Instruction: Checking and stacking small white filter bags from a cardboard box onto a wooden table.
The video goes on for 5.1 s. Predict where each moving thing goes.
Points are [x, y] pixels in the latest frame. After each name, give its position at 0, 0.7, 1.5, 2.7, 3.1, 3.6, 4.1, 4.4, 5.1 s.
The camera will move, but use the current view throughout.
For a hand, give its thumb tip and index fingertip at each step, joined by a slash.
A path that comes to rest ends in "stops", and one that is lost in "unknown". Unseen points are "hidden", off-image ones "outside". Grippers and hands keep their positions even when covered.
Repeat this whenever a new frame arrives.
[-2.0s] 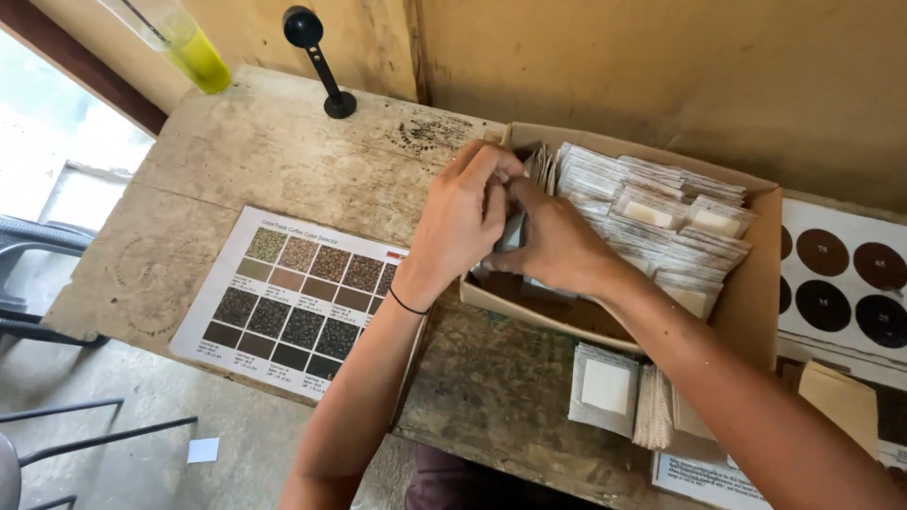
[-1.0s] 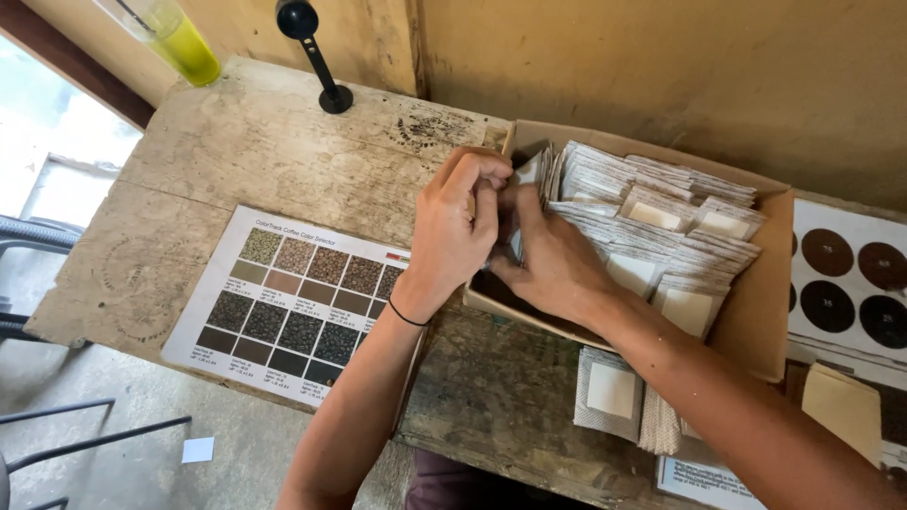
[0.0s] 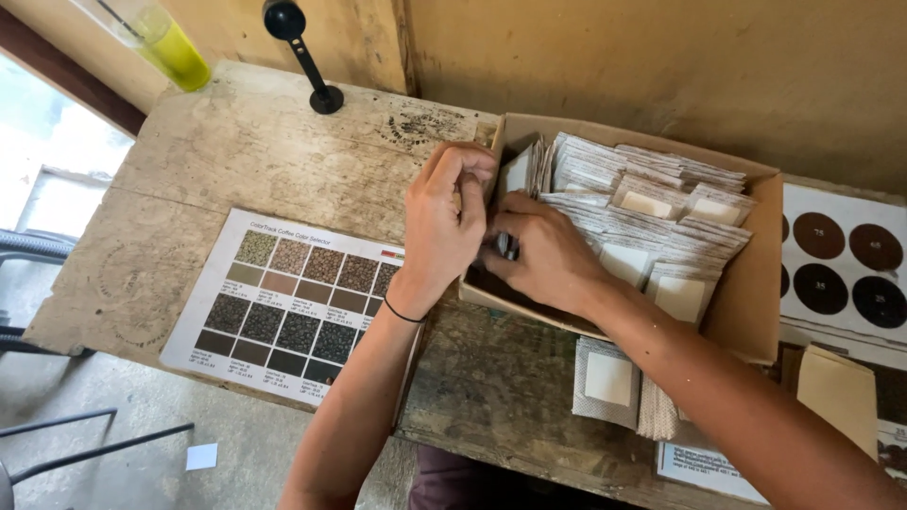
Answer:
small bunch of white filter bags: [505, 244] [505, 236] [665, 230] [724, 273] [724, 272] [723, 268] [715, 290] [707, 290] [707, 297]
left hand: [466, 167]/[490, 170] [469, 170]/[496, 172] [683, 204]/[688, 161] [704, 244]/[717, 243] [699, 262]/[702, 248] [724, 283]/[714, 228] [726, 272]/[724, 247] [723, 266]/[719, 248] [719, 268]/[720, 259]
right hand: [480, 256]/[492, 245] [479, 248]/[493, 247] [710, 203]/[695, 216] [728, 277]/[741, 298] [735, 277]/[746, 287] [738, 273]/[765, 254] [731, 280]/[739, 262] [730, 280]/[738, 258] [720, 284]/[731, 256]

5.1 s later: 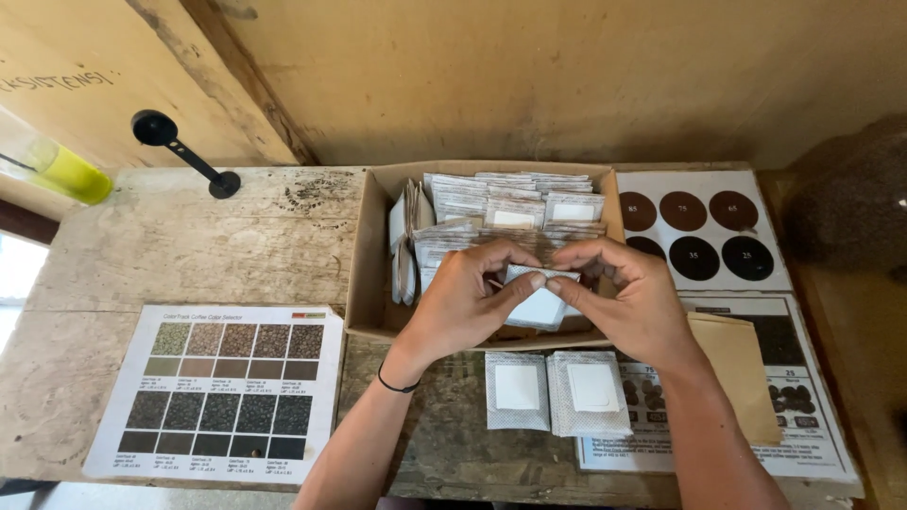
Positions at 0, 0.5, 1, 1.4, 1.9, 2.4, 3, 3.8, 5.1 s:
small bunch of white filter bags: [539, 296] [541, 294] [537, 283] [538, 267] [544, 272] [545, 262] [546, 274] [536, 262] [538, 279]
left hand: [535, 270]/[540, 260] [528, 271]/[531, 262] [513, 259]/[516, 268] [532, 288]/[515, 280] [543, 284]/[522, 281] [535, 271]/[524, 266] [539, 284]/[517, 297] [510, 256]/[498, 220] [511, 263]/[501, 291]
right hand: [549, 282]/[553, 255] [557, 277]/[561, 259] [555, 280]/[558, 247] [541, 296]/[555, 218] [555, 283]/[570, 217] [549, 279]/[554, 257] [577, 252]/[575, 246] [542, 305]/[533, 254] [570, 253]/[567, 266]

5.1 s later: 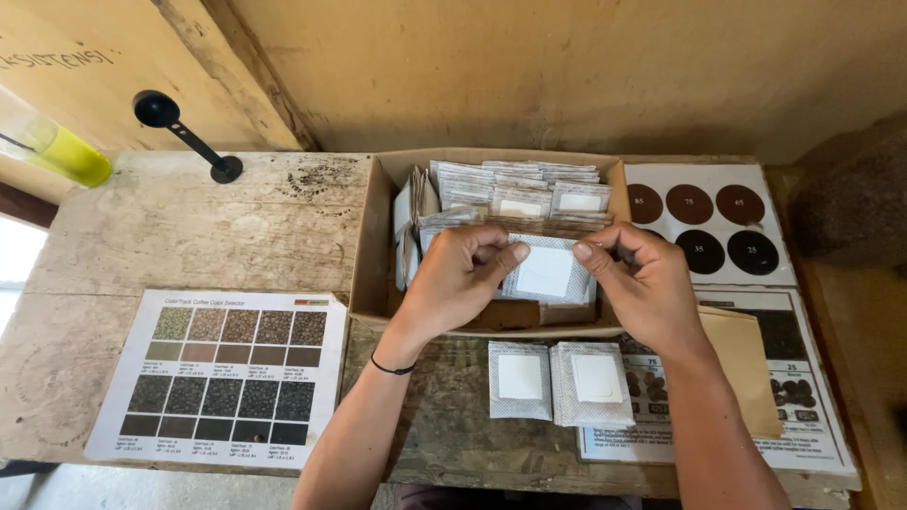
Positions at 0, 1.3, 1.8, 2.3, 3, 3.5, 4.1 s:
left hand: [520, 251]/[510, 279] [520, 265]/[512, 266] [531, 270]/[516, 264] [525, 265]/[518, 266] [525, 258]/[519, 265] [539, 253]/[522, 278] [525, 256]/[518, 271]
right hand: [579, 241]/[575, 255] [575, 252]/[581, 268] [562, 256]/[565, 263] [556, 257]/[579, 286] [568, 260]/[585, 274] [556, 276]/[557, 274] [574, 272]/[600, 263]

